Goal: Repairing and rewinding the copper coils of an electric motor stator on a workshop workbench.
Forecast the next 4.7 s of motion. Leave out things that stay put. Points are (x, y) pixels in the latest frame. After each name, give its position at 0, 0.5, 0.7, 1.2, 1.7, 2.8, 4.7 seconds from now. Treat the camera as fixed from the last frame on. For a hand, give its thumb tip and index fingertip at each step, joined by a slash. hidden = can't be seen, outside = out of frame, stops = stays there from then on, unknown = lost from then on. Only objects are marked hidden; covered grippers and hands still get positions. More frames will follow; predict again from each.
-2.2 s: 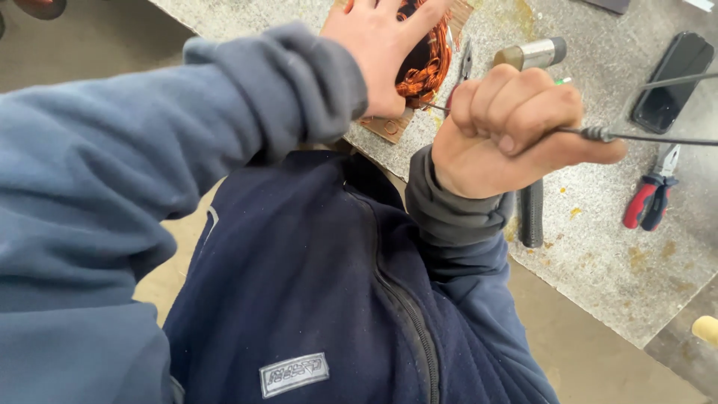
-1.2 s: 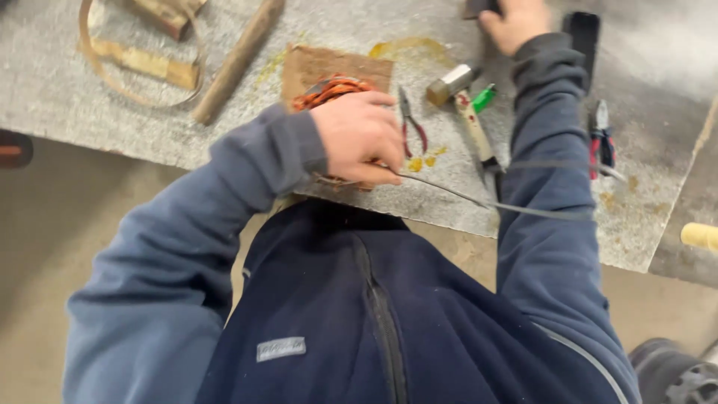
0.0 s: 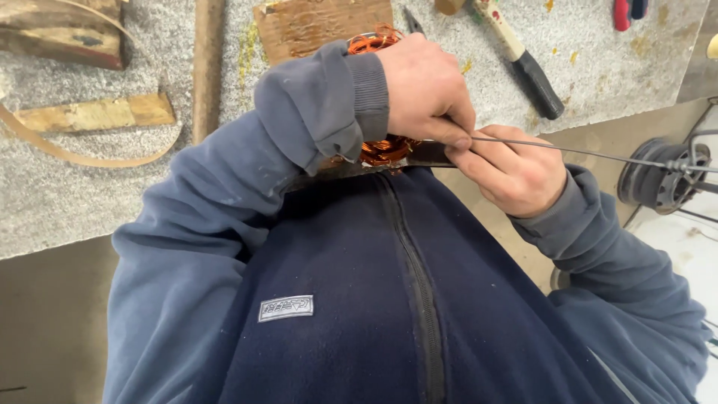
motor stator with copper windings: (379, 101) (380, 101) (374, 99) (366, 104) (359, 102) (346, 112) (363, 128)
long metal wire tool with loop handle: (628, 159) (560, 127) (547, 132) (519, 125) (511, 121) (443, 103) hidden
flat dark scraper blade: (435, 157) (422, 160) (408, 161) (390, 166) (379, 163) (358, 155) (425, 167)
left hand: (460, 141)/(462, 132) (462, 129)/(453, 125) (456, 127)/(449, 125) (452, 129)/(445, 126) (445, 128)/(443, 125) (421, 112)/(422, 108) unknown
right hand: (469, 157)/(453, 146) (456, 161)/(436, 148) (441, 168)/(421, 150) (430, 165)/(418, 151) (413, 163)/(404, 148) (400, 152)/(403, 149) (452, 168)/(426, 153)

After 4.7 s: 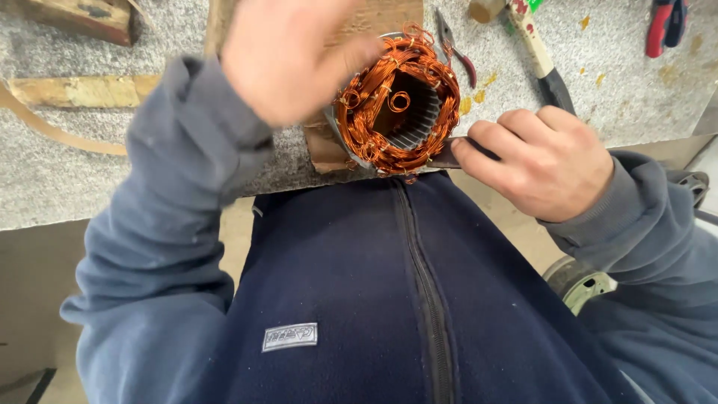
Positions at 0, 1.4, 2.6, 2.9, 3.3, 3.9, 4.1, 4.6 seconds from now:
motor stator with copper windings: (395, 103) (401, 98) (411, 98) (408, 101) (411, 95) (461, 87) (461, 87) (452, 88)
flat dark scraper blade: (454, 154) (447, 151) (428, 160) (428, 166) (482, 164) (523, 75) (516, 51) (516, 51)
right hand: (488, 160)/(462, 140) (478, 146)/(449, 137) (463, 164)/(445, 150) (460, 165)/(447, 157) (518, 162)/(507, 149) (540, 84)/(549, 64) (533, 105)/(539, 97) (483, 147)/(481, 151)

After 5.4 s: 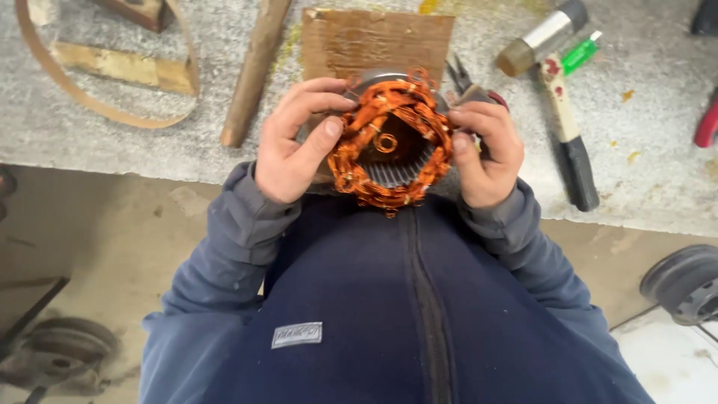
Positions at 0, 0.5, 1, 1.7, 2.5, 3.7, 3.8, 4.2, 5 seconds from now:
motor stator with copper windings: (390, 139) (385, 142) (380, 143) (378, 130) stops
long curled tan insulation paper strip: (95, 105) (95, 105) (95, 105) (331, 193) (358, 198) (375, 235) (360, 188) (583, 85) (534, 51)
left hand: (338, 127)/(345, 107) (328, 155)/(341, 122) (235, 131)/(215, 94) (257, 232)/(266, 232) (292, 224)/(304, 217) (343, 207)/(330, 209) (346, 205)/(325, 211) (347, 205)/(352, 198) (343, 201)/(356, 197)
right hand: (460, 137)/(457, 119) (461, 143)/(463, 127) (454, 129)/(451, 112) (423, 217)/(442, 210) (419, 208)/(422, 209) (457, 233)/(461, 241) (508, 220)/(512, 225) (536, 191)/(550, 190) (497, 197)/(514, 207)

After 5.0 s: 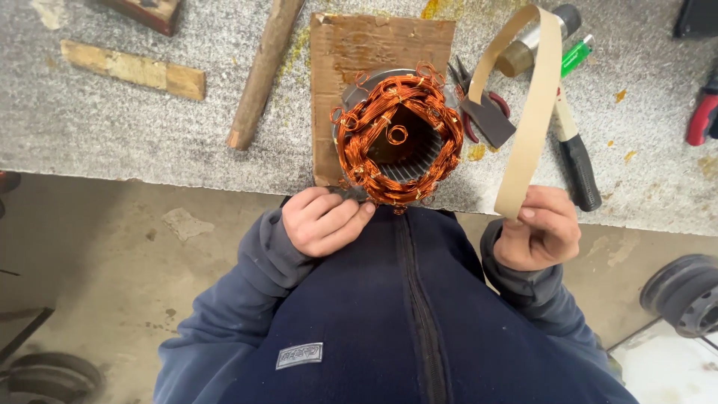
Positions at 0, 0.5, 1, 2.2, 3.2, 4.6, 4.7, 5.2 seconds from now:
motor stator with copper windings: (397, 137) (397, 137) (389, 133) (383, 133) (369, 111) (374, 98) (373, 92) (373, 69)
long curled tan insulation paper strip: (546, 62) (539, 64) (524, 75) (490, 57) outside stops
left hand: (358, 209)/(371, 205) (353, 209)/(368, 203) (363, 184)/(378, 171) (322, 177)/(312, 126) (322, 149)/(322, 126) (339, 169)/(348, 106) (332, 156)/(341, 95) (343, 69)/(355, 29)
right hand: (511, 205)/(529, 215) (506, 190)/(525, 196) (497, 196)/(513, 197) (489, 159)/(492, 155) (470, 141)/(472, 132) (469, 135)/(472, 126) (470, 134)/(473, 125) (466, 131)/(468, 122)

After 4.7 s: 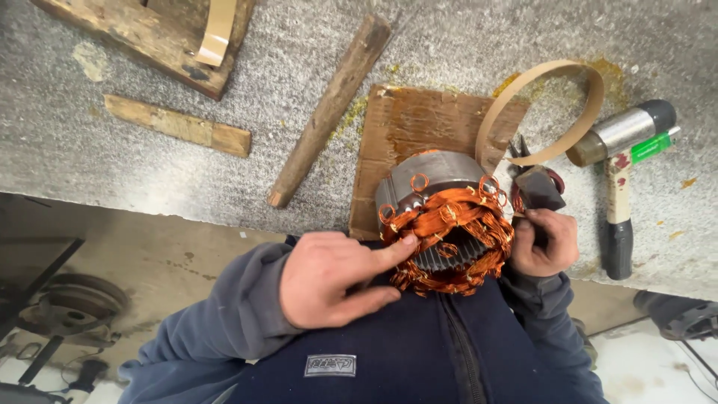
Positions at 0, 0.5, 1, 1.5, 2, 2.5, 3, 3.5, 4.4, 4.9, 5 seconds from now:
motor stator with copper windings: (444, 222) (451, 207) (449, 195) (449, 213) (441, 237) (442, 257) (442, 254) (446, 256) (432, 250) (427, 259) (429, 261)
long curled tan insulation paper strip: (530, 72) (529, 70) (522, 79) (523, 80) (536, 71) (504, 89) (494, 94) (500, 89) (498, 86) (487, 89) (485, 91)
left hand: (391, 293)/(412, 238) (420, 218)/(443, 186) (425, 243)/(451, 215) (427, 252)/(453, 192) (458, 211)/(472, 193) (478, 218)/(493, 203) (468, 213)/(495, 204) (466, 205)/(494, 198) (456, 221)/(479, 213) (454, 222)/(472, 213) (445, 222)/(471, 216)
right hand: (529, 218)/(535, 214) (526, 214)/(531, 208) (518, 220)/(524, 217) (508, 224)/(516, 221) (511, 222)/(518, 220) (520, 220)/(526, 218) (514, 216)/(521, 216) (512, 219)/(519, 218) (512, 219)/(518, 218) stops

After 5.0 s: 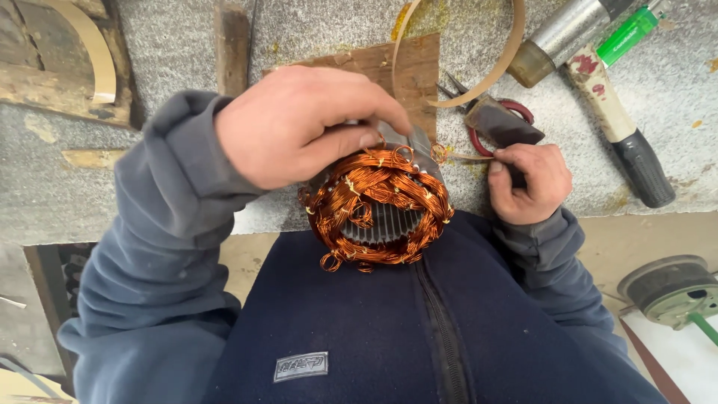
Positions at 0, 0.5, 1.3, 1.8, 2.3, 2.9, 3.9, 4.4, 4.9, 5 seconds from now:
motor stator with copper windings: (378, 195) (380, 197) (403, 199) (414, 210) (403, 195) (413, 191) (405, 192) (405, 205) stops
long curled tan insulation paper strip: (398, 39) (390, 66) (401, 103) (425, 118) (508, 159) stops
left hand: (373, 145)/(399, 130) (393, 172)/(395, 162) (395, 252)/(408, 199) (396, 256)/(423, 206) (425, 243)/(447, 212) (384, 260)/(395, 219) (369, 270)/(358, 202) (407, 265)/(348, 201) (395, 280)/(335, 215) (380, 278)/(334, 233)
right hand: (499, 159)/(502, 153) (492, 168)/(495, 162) (514, 177)/(517, 172) (515, 188)/(525, 185) (459, 227)/(462, 224) (474, 209)/(481, 201) (462, 260)/(477, 194) (444, 271)/(438, 158) (467, 278)/(481, 183) (489, 265)/(498, 209)

